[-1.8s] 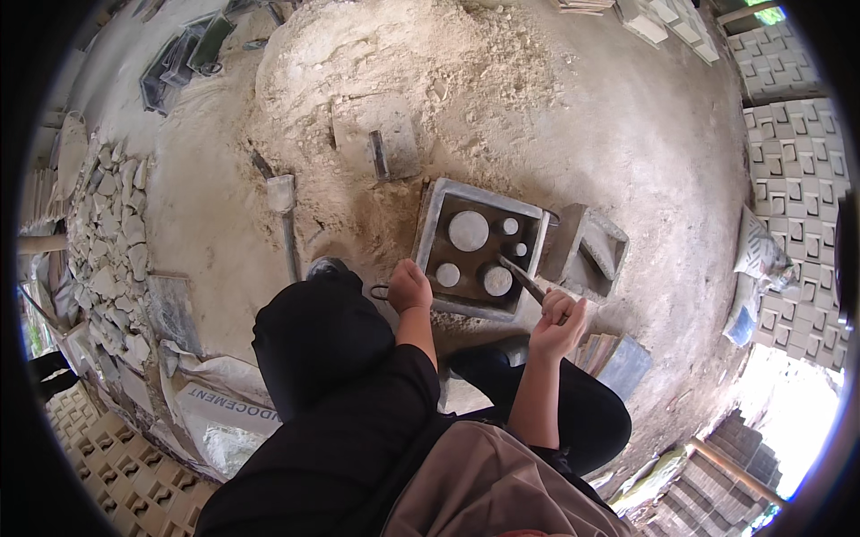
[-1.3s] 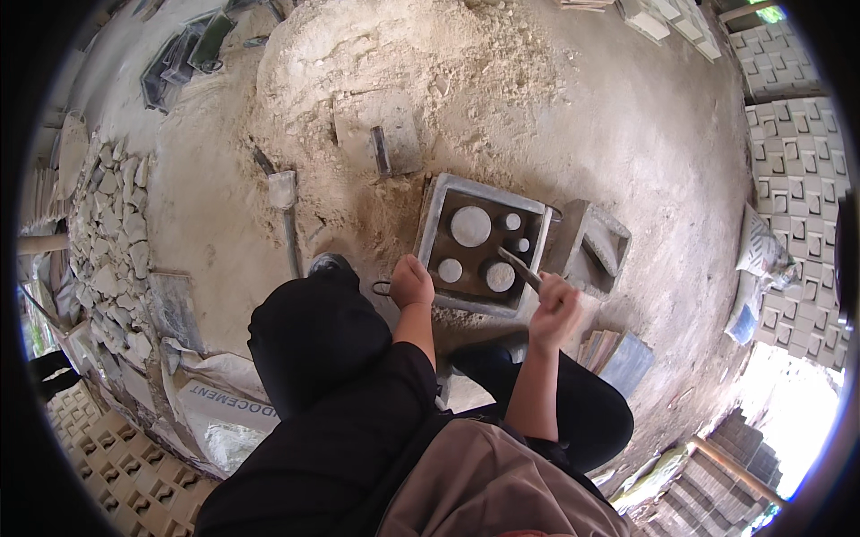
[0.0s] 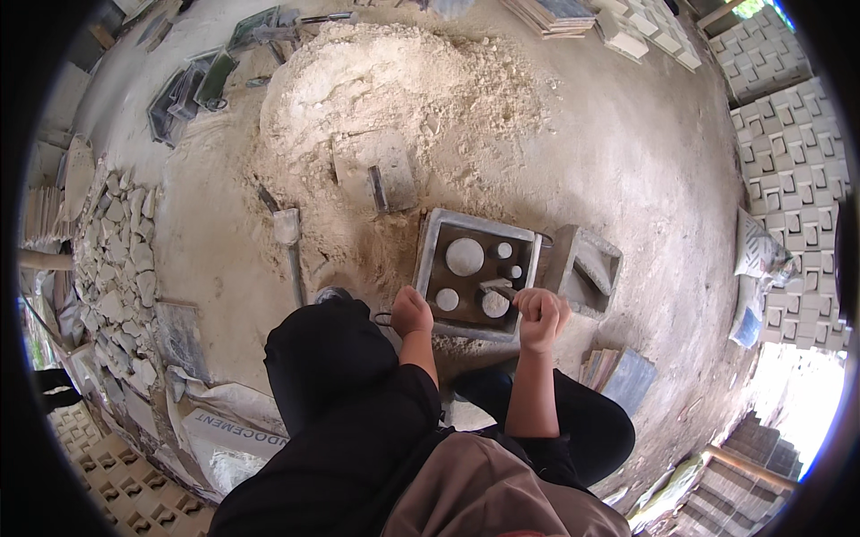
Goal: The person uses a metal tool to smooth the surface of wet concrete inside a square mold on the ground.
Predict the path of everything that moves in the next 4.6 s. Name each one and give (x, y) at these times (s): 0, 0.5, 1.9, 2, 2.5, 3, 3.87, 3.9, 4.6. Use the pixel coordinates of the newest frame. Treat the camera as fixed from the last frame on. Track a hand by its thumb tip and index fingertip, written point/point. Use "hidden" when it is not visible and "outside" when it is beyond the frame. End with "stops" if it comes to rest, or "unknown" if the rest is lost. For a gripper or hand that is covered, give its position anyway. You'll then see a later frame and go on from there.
small metal hammer-like tamping tool: (505, 291) (510, 278) (517, 276) (512, 275) (519, 293) (532, 287) (542, 283) (542, 284) (551, 278)
right hand: (548, 293)/(538, 317) (541, 274)/(535, 298) (562, 270)/(544, 285) (555, 268)/(539, 283) (563, 300)/(553, 318) (577, 285)/(572, 305) (609, 266)/(583, 291) (608, 268)/(582, 292) (619, 256)/(601, 286)

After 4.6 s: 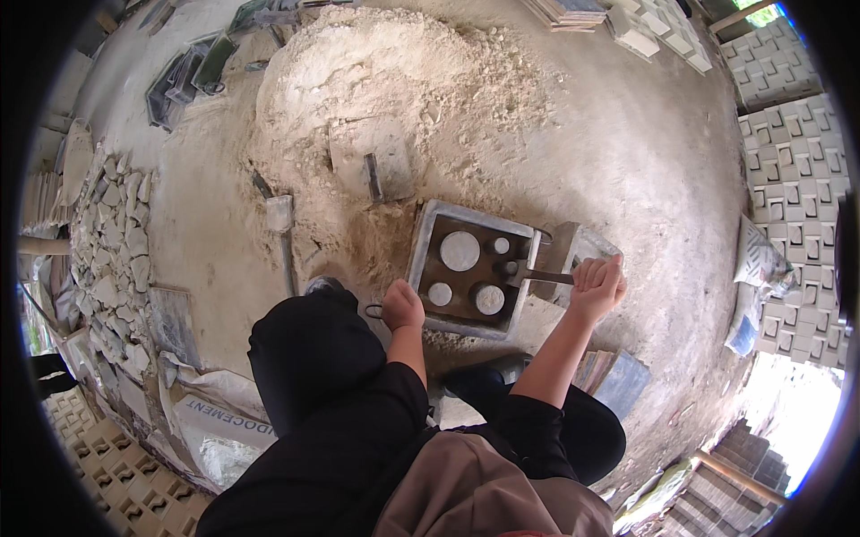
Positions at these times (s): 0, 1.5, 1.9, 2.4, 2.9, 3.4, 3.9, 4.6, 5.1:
small metal hammer-like tamping tool: (546, 277) (535, 241) (537, 244) (563, 239) (521, 249) (518, 254) (505, 268) (506, 251) (494, 250)
right hand: (618, 257)/(598, 287) (580, 184)/(572, 210) (581, 200)/(575, 227) (641, 207)/(626, 247) (558, 212)/(570, 246) (556, 234)/(563, 265) (521, 287)/(520, 299) (562, 237)/(538, 256) (523, 225)/(512, 242)

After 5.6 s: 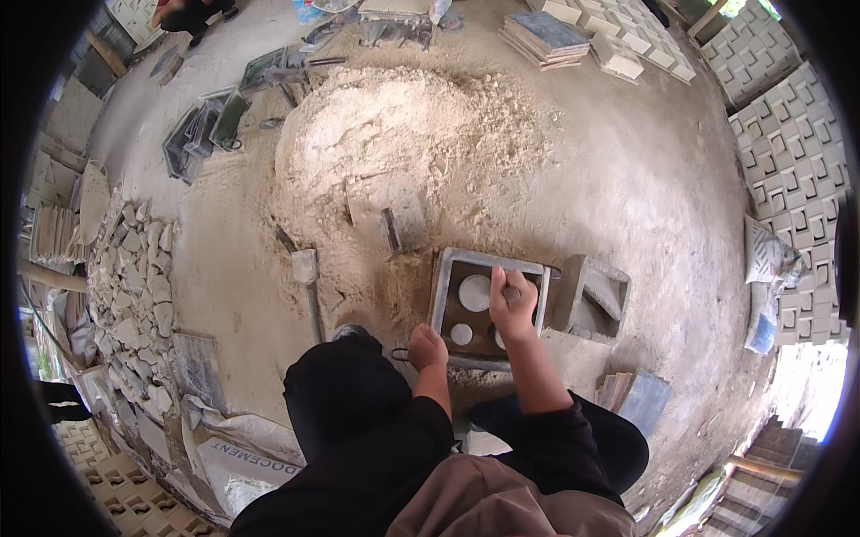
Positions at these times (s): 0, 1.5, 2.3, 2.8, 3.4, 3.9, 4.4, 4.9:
small metal hammer-like tamping tool: (511, 293) (546, 288) (542, 266) (528, 278) (526, 267) (536, 267) (548, 278) (558, 290)
right hand: (499, 268)/(508, 290) (581, 269)/(580, 289) (583, 248)/(572, 274) (559, 268)/(554, 293) (550, 234)/(551, 258) (571, 242)/(567, 264) (591, 267)/(580, 284) (607, 270)/(590, 283)

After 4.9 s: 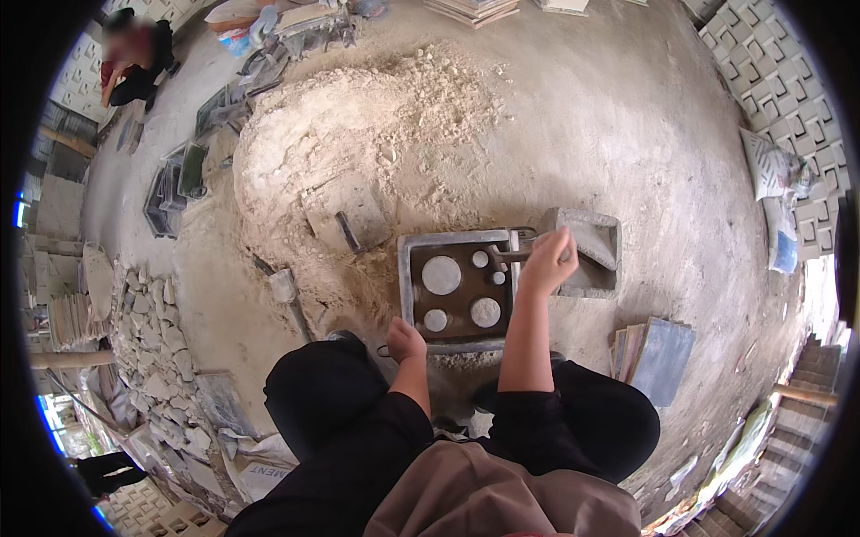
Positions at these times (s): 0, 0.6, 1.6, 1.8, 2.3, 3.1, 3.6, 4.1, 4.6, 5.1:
small metal hammer-like tamping tool: (515, 256) (530, 255) (507, 251) (488, 244) (468, 247) (451, 257) (453, 266) (451, 259) (449, 258) (460, 262)
right hand: (568, 221)/(550, 241) (567, 219)/(557, 244) (516, 209)/(519, 237) (498, 214)/(506, 239) (479, 217)/(485, 241) (456, 245)/(467, 249) (477, 228)/(484, 265) (448, 211)/(461, 240) (458, 245)/(476, 261) (482, 237)/(495, 261)

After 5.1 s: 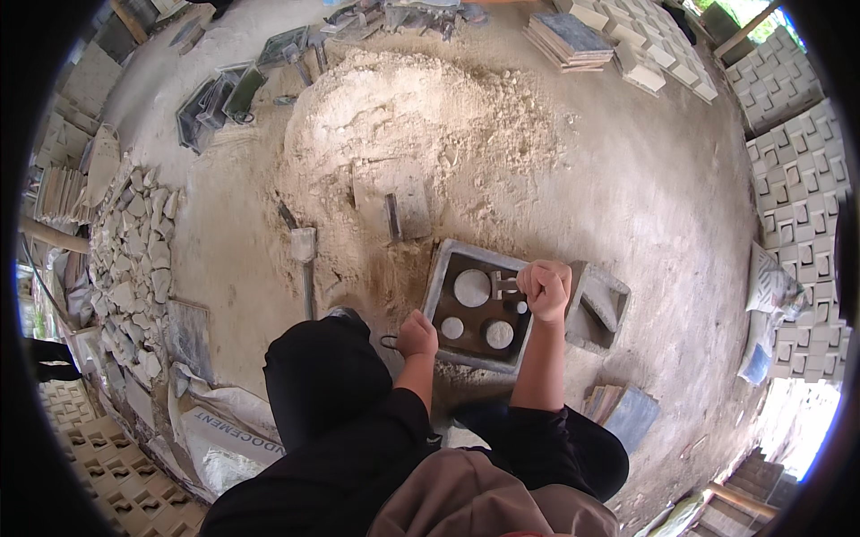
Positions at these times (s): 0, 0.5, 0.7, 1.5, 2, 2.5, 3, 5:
small metal hammer-like tamping tool: (509, 285) (514, 304) (512, 307) (510, 290) (522, 274) (499, 259) (471, 263) (440, 275)
right hand: (538, 269)/(540, 294) (547, 299)/(544, 320) (534, 297)/(536, 317) (537, 281)/(536, 305) (559, 244)/(552, 267) (532, 225)/(533, 258) (495, 224)/(505, 257) (445, 228)/(457, 260)

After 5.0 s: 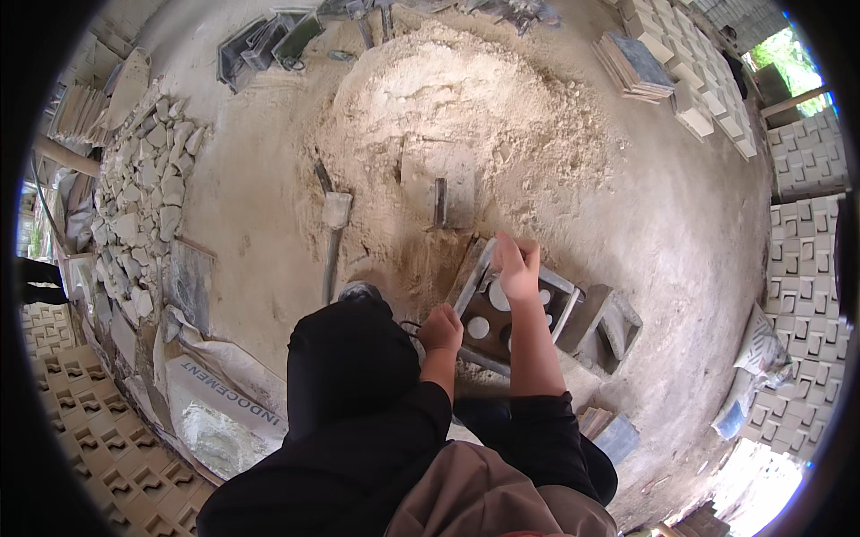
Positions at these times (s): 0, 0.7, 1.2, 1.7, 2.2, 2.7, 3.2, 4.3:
small metal hammer-like tamping tool: (489, 277) (479, 306) (484, 293) (487, 292) (490, 290) (507, 286) (507, 273) (500, 269)
right hand: (504, 231)/(509, 265) (463, 351)/(485, 350) (482, 302)/(492, 319) (523, 311)/(522, 335) (535, 305)/(533, 331) (547, 289)/(540, 312) (543, 250)/(539, 273) (531, 265)/(527, 284)

